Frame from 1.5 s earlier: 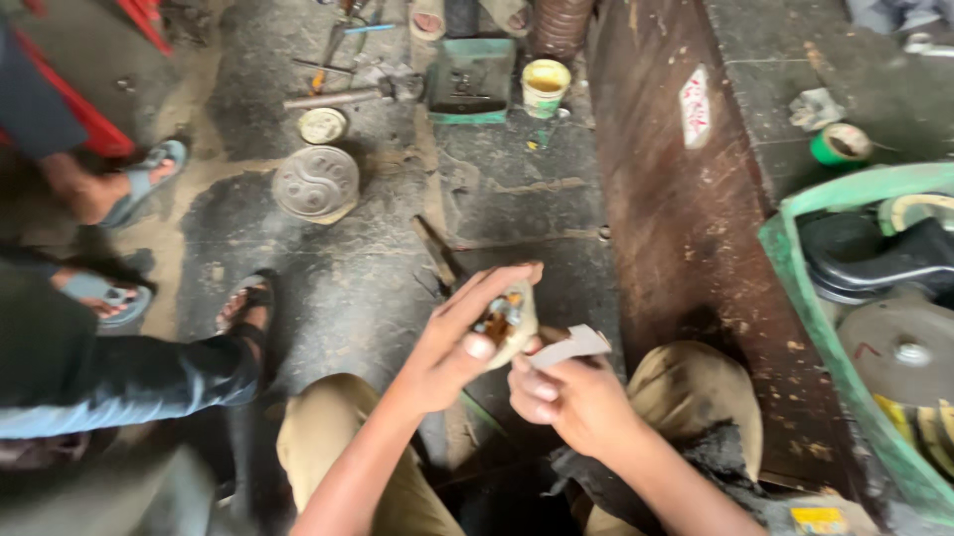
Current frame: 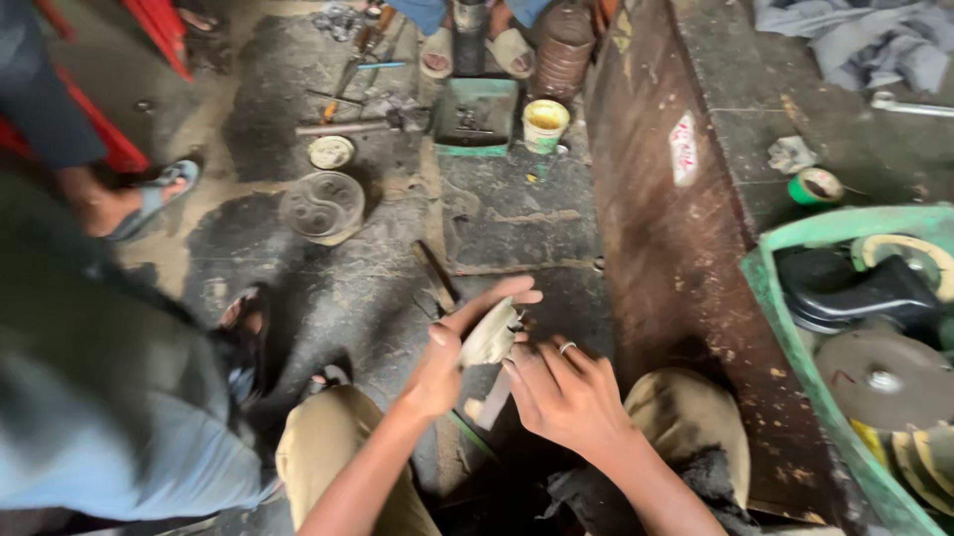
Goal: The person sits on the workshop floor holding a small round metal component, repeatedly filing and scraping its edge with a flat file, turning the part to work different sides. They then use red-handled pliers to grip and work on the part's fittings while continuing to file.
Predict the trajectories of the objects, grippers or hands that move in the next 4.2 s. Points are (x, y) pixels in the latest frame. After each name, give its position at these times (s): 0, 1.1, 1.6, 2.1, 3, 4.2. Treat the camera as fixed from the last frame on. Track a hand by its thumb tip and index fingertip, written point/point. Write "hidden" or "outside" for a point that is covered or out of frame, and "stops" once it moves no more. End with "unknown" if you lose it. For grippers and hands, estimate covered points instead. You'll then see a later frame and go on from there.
round metal horn housing: (490, 332) (486, 339) (486, 347) (495, 353) (485, 339) (494, 338)
flat grey abrasive strip: (493, 399) (488, 404) (540, 384) (544, 374) (480, 400) (543, 366)
left hand: (429, 329)/(524, 281) (399, 314)/(504, 278) (417, 356)/(504, 284) (469, 360)/(527, 315) (467, 311)/(517, 294) (495, 351)/(502, 281)
right hand: (526, 367)/(529, 357) (508, 372)/(513, 364) (519, 380)/(515, 393) (509, 380)/(510, 382) (504, 372)/(503, 362) (518, 363)/(520, 370)

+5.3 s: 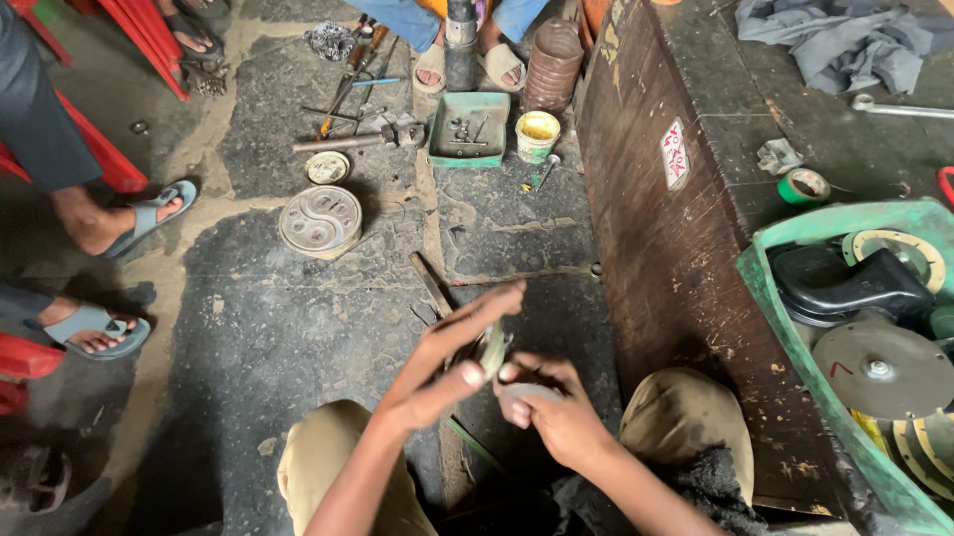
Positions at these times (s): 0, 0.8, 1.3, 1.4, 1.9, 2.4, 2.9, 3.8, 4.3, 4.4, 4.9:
round metal horn housing: (490, 350) (486, 356) (481, 372) (481, 374) (474, 371) (480, 364) (479, 358) (491, 362) stops
flat grey abrasive strip: (531, 393) (518, 392) (536, 379) (533, 396) (519, 390) (532, 390) (522, 397) (549, 388) (545, 390) (500, 424) (499, 408)
left hand: (472, 376)/(510, 299) (455, 376)/(521, 311) (444, 391)/(514, 329) (448, 410)/(517, 338) (427, 414)/(515, 312) (438, 396)/(504, 307) (419, 399)/(504, 295) (451, 438)/(516, 315) (418, 396)/(506, 288) (418, 362)/(516, 291) (416, 349)/(520, 290)
right hand: (508, 376)/(507, 374) (498, 397)/(491, 389) (504, 386)/(505, 383) (507, 387)/(509, 387) (495, 381)/(495, 382) (504, 386)/(501, 382) (504, 380)/(504, 392) (525, 380)/(523, 375) (517, 388)/(517, 392) (525, 389)/(522, 373) (519, 388)/(514, 381)

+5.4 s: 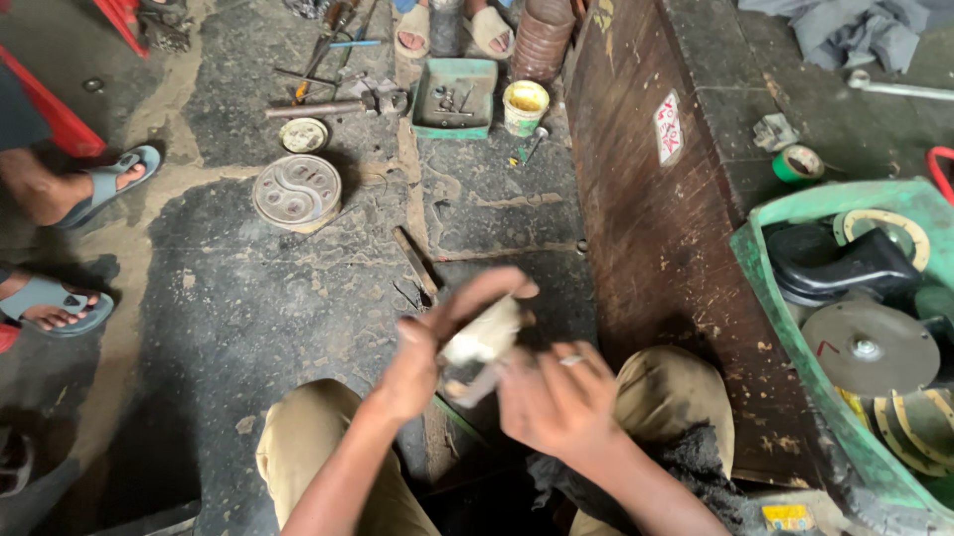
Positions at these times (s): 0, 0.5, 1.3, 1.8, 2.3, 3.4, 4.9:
round metal horn housing: (481, 333) (457, 362) (474, 340) (469, 342) (472, 336) (480, 346) (484, 330)
flat grey abrasive strip: (480, 386) (445, 425) (482, 432) (525, 347) (477, 420) (526, 389) (509, 377)
left hand: (396, 323)/(514, 273) (388, 333)/(509, 294) (379, 401)/(498, 300) (447, 373)/(508, 307) (441, 346)/(506, 293) (446, 376)/(517, 290) (490, 354)/(513, 295)
right hand: (503, 373)/(517, 356) (491, 394)/(498, 377) (490, 384)/(483, 375) (481, 378)/(474, 373) (488, 365)/(483, 363) (498, 356)/(495, 373) (495, 379)/(481, 369)

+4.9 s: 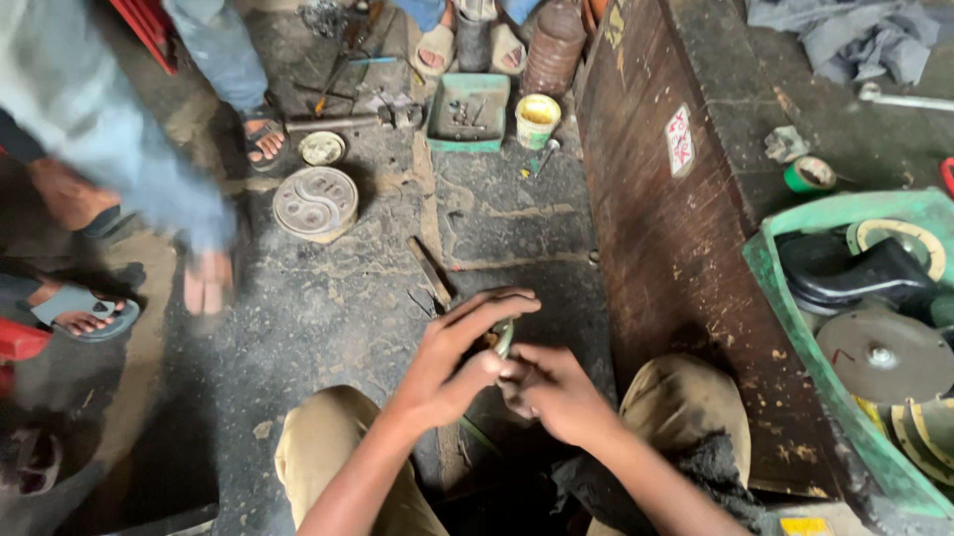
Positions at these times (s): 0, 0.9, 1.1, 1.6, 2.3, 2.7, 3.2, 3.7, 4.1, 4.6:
round metal horn housing: (499, 337) (488, 339) (489, 358) (479, 378) (452, 319) (424, 297) (411, 302) (403, 311) (429, 296) (427, 285)
flat grey abrasive strip: (522, 386) (485, 408) (536, 378) (544, 383) (472, 427) (680, 412) (741, 271) (789, 159) stops
left hand: (506, 360)/(528, 303) (399, 318)/(503, 275) (469, 385)/(522, 307) (455, 416)/(531, 330) (403, 308)/(463, 297) (366, 255)/(425, 249) (337, 269)/(412, 251) (353, 267)/(402, 270) (396, 252)/(418, 255) (385, 247)/(408, 243)
right hand: (509, 387)/(495, 376) (506, 372)/(516, 367) (499, 378)/(510, 382) (501, 377)/(503, 392) (503, 388)/(510, 385) (693, 428)/(702, 402) unknown

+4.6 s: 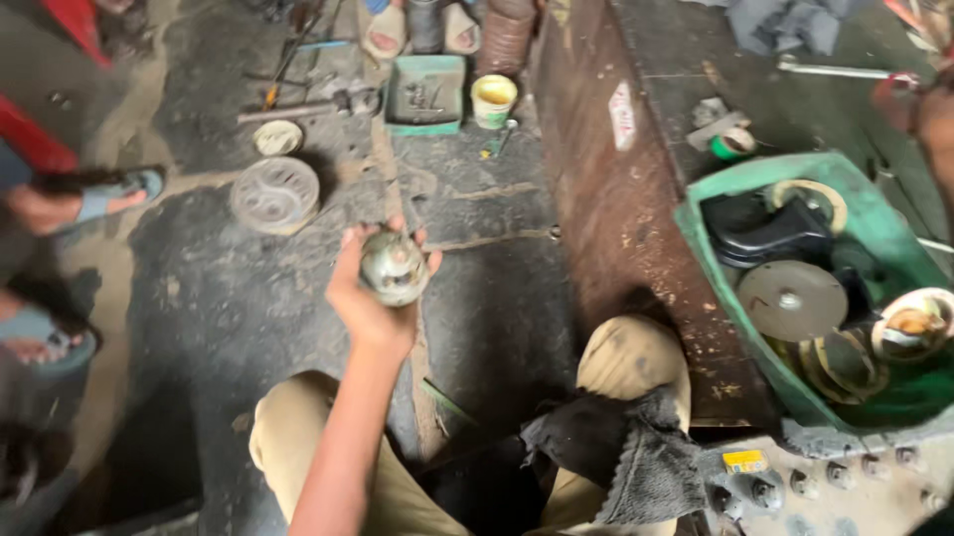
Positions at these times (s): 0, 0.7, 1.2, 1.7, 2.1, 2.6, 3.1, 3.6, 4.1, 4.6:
round metal horn housing: (392, 266) (423, 255) (431, 259) (445, 265) (448, 275) (435, 278) (431, 282) (431, 284) (428, 283) (433, 289)
red-handled pliers: (899, 98) (490, 347) (464, 352) (470, 355) (468, 365) (464, 364) (467, 365) (469, 357) (468, 362) (472, 366)
left hand: (347, 233)/(370, 228) (402, 247)/(421, 220) (416, 257)/(430, 233) (442, 271)/(454, 241) (447, 286)/(456, 259) (423, 276)/(425, 252) (405, 253)/(428, 247) (385, 244)/(406, 253) (390, 246)/(408, 254) (401, 256)/(414, 268)
right hand: (835, 62)/(876, 49) (513, 413)/(490, 387) (496, 416)/(460, 394) (489, 412)/(478, 402) (492, 439)/(460, 400) (467, 439)/(453, 405) (474, 407)/(457, 386) (472, 401)/(455, 375) (486, 431)/(443, 360) (484, 409)/(465, 382)

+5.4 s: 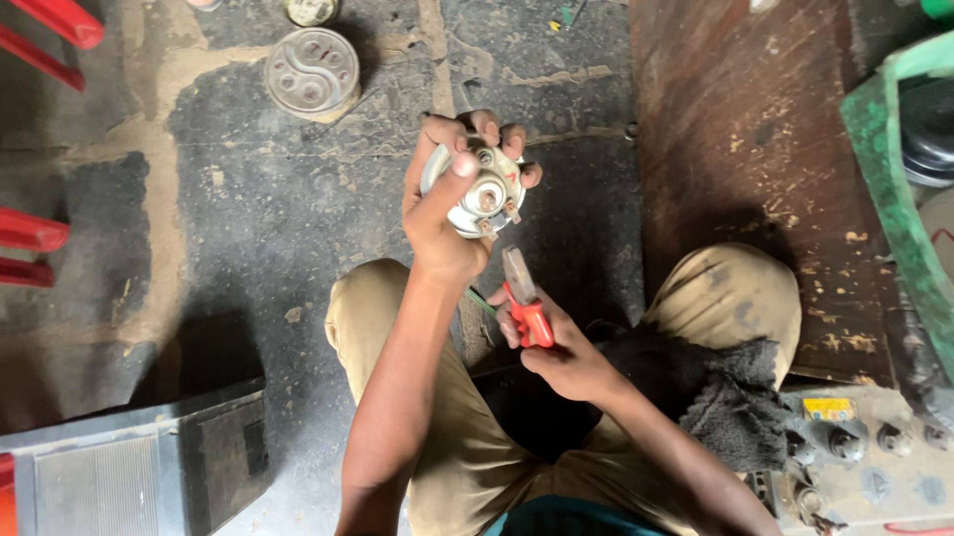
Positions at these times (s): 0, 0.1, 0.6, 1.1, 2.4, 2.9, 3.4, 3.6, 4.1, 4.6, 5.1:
round metal horn housing: (475, 189) (477, 190) (491, 195) (493, 197) (501, 199) (502, 202) (493, 198) (496, 194) (502, 196) (501, 196) (502, 182)
red-handled pliers: (525, 299) (526, 299) (523, 289) (519, 296) (523, 296) (518, 287) (523, 288) (527, 288) (530, 289) (533, 298) (534, 272)
left hand: (465, 166)/(462, 162) (443, 164)/(462, 161) (467, 171)/(488, 169) (485, 187)/(500, 183) (545, 196)/(501, 184) (516, 177)/(477, 170) (519, 181)/(482, 177) (524, 177)/(488, 173) (526, 176)/(492, 171) (540, 199)/(514, 190) (534, 179)/(515, 158)
right hand: (523, 361)/(494, 303) (527, 362)/(494, 297) (530, 355)/(498, 281) (520, 353)/(493, 292) (514, 346)/(505, 320) (508, 334)/(503, 316) (511, 334)/(499, 288) (509, 321)/(499, 297) (522, 328)/(513, 305) (530, 346)/(521, 328) (526, 321)/(518, 299)

